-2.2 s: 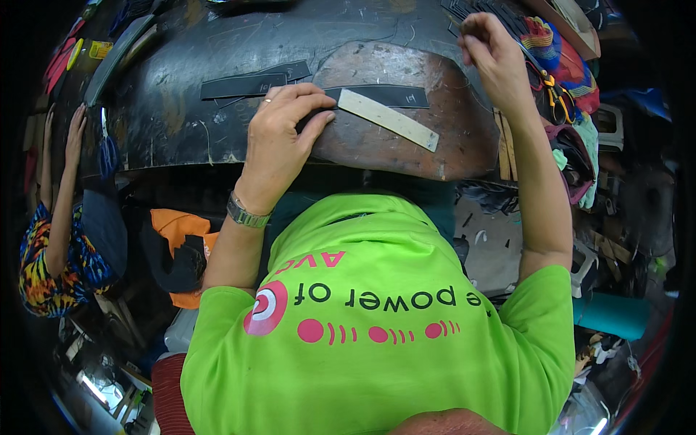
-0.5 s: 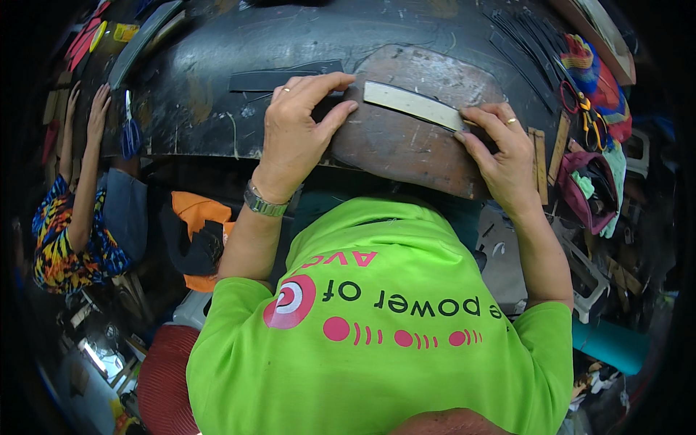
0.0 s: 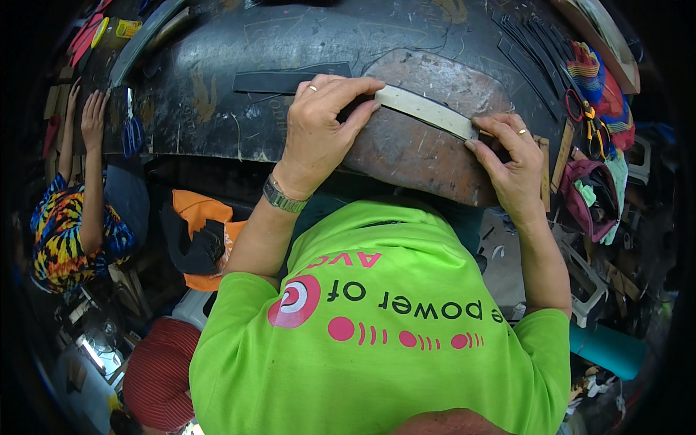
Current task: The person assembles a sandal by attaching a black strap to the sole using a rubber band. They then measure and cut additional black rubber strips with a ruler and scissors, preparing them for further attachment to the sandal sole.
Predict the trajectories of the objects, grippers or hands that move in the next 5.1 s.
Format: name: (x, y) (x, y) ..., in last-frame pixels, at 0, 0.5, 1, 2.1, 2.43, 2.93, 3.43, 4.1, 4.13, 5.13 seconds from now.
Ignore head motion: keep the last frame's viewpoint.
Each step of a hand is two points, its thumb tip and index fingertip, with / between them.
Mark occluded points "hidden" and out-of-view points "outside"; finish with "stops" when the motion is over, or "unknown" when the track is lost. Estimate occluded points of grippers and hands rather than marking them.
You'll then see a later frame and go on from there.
beige flat ruler template: (426, 111) (430, 109) (430, 108) (427, 106) (429, 109) (432, 109) (432, 109) (440, 120) (441, 120) (468, 119)
black rubber strip: (424, 120) (430, 102) (432, 99) (429, 97) (432, 99) (435, 98) (435, 98) (444, 108) (444, 108) (331, 79)
thin wooden marking tool: hidden hidden hidden hidden hidden (507, 126) (449, 181) (469, 127) (468, 126) (462, 48)
left hand: (374, 105)/(378, 87) (374, 100)/(379, 84) (428, 177)/(445, 132) (436, 182)/(461, 133) (437, 181)/(462, 133) (439, 181)/(462, 133) (438, 177)/(460, 129) (416, 119)/(428, 98) (417, 122)/(428, 100) (300, 93)/(304, 64)
right hand: (475, 146)/(479, 122) (475, 146)/(480, 124) (475, 143)/(479, 123) (481, 141)/(478, 126) (485, 132)/(485, 117) (490, 132)/(490, 122) (465, 159)/(463, 146) (464, 133)/(467, 117) (465, 133)/(468, 117) (500, 131)/(502, 128)

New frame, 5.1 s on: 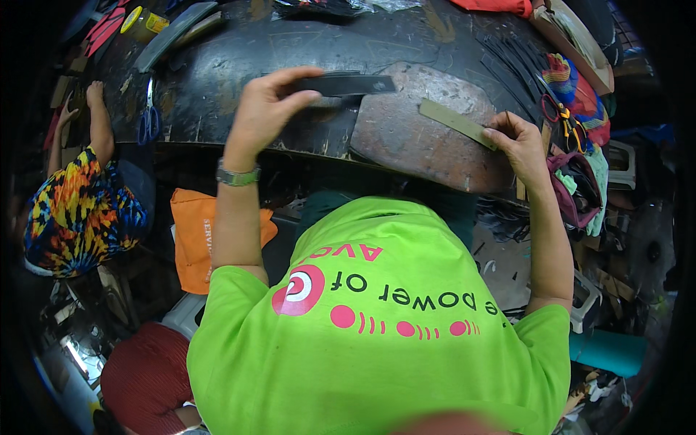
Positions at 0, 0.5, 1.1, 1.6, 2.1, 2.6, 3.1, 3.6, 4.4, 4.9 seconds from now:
stack of black rubber strips: (318, 98) (320, 84) (262, 103) (417, 53) (466, 63) stops
thin wooden marking tool: (450, 64) (446, 39) (290, 60) (478, 23) hidden hidden hidden hidden hidden hidden
light green cloth rag: (596, 179) (596, 179) (596, 179) (596, 179) (596, 179) (594, 172) (661, 158) (276, 34) (192, 78) (331, 171)
left hand: (318, 94)/(322, 71) (312, 99)/(312, 72) (268, 126)/(264, 110) (247, 105)/(230, 76) (282, 145)/(291, 131) (340, 134)/(338, 130) (398, 139)/(410, 93) (280, 32)/(287, 9) (198, 108)/(192, 91) (324, 175)/(325, 125)
right hand: (484, 132)/(487, 130) (446, 48)/(455, 41) (277, 109)/(278, 97) (440, 33)/(447, 37) (496, 53)/(515, 43) (586, 173)/(591, 172) unknown

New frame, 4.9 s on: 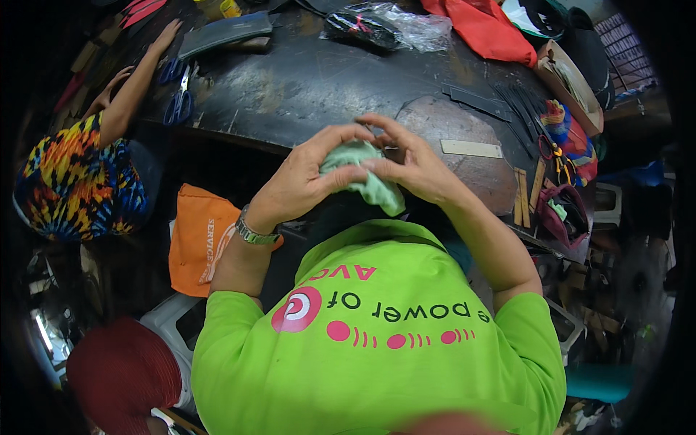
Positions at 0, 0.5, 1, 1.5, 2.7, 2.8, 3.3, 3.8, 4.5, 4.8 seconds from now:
beige flat ruler template: (471, 149) (471, 149) (471, 149) (471, 149) (451, 122) (457, 123) (459, 124) (453, 123) (448, 137) (453, 152)
light green cloth rag: (364, 174) (351, 149) (410, 51) (335, 136) (476, 153) (465, 161) (445, 199) (611, 210) (588, 212) (588, 212)
left hand: (363, 172)/(366, 132) (389, 89)/(396, 77) (369, 46)/(376, 35) (332, 76)/(341, 58) (429, 122)/(433, 115) (428, 122)/(431, 115) (425, 121)/(430, 115) (418, 121)/(427, 116) (415, 126)/(422, 124) (417, 142)/(427, 138)
right hand: (363, 164)/(362, 123) (367, 152)/(367, 118) (402, 57)/(410, 42) (366, 127)/(359, 98) (487, 154)/(499, 135) (479, 173)/(491, 154) (466, 226)/(472, 197) (616, 221)/(616, 219) (603, 213)/(611, 208) (541, 172)/(539, 164)

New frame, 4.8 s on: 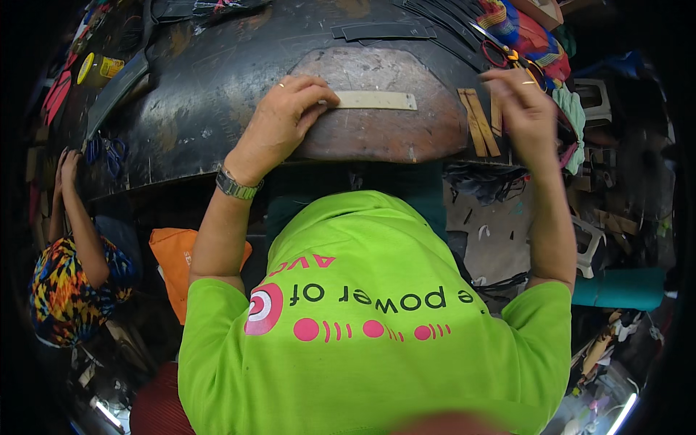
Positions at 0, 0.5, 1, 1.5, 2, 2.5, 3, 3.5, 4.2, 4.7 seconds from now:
beige flat ruler template: (372, 100) (364, 108) (362, 113) (368, 112) (368, 112) (368, 112) (368, 112) (368, 112) (362, 117) (368, 112)
stack of black rubber strips: (384, 32) (384, 32) (397, 27) (351, 77) (330, 83) (319, 80) (334, 72) (236, 72) stops
thin wooden marking tool: hidden (398, 103) (396, 106) hidden hidden hidden hidden (401, 97) (404, 113) (414, 104)
black rubber strip: hidden hidden hidden hidden hidden hidden hidden hidden (448, 50) (427, 30)
left hand: (322, 108)/(331, 99) (346, 56)/(344, 39) (385, 40)/(375, 21) (322, 85)/(331, 63) (305, 91)/(308, 74) (294, 90)/(293, 57) (311, 84)/(322, 54) (215, 88)/(218, 76) (441, 46)/(448, 38) (411, 31)/(410, 15)
right hand: (493, 88)/(488, 79) (395, 120)/(396, 100) (394, 121)/(398, 103) (365, 90)/(363, 53) (362, 91)/(358, 67) (373, 85)/(365, 65) (360, 83)/(354, 63) (404, 104)/(399, 93) (399, 122)/(404, 107) (406, 114)/(413, 95)

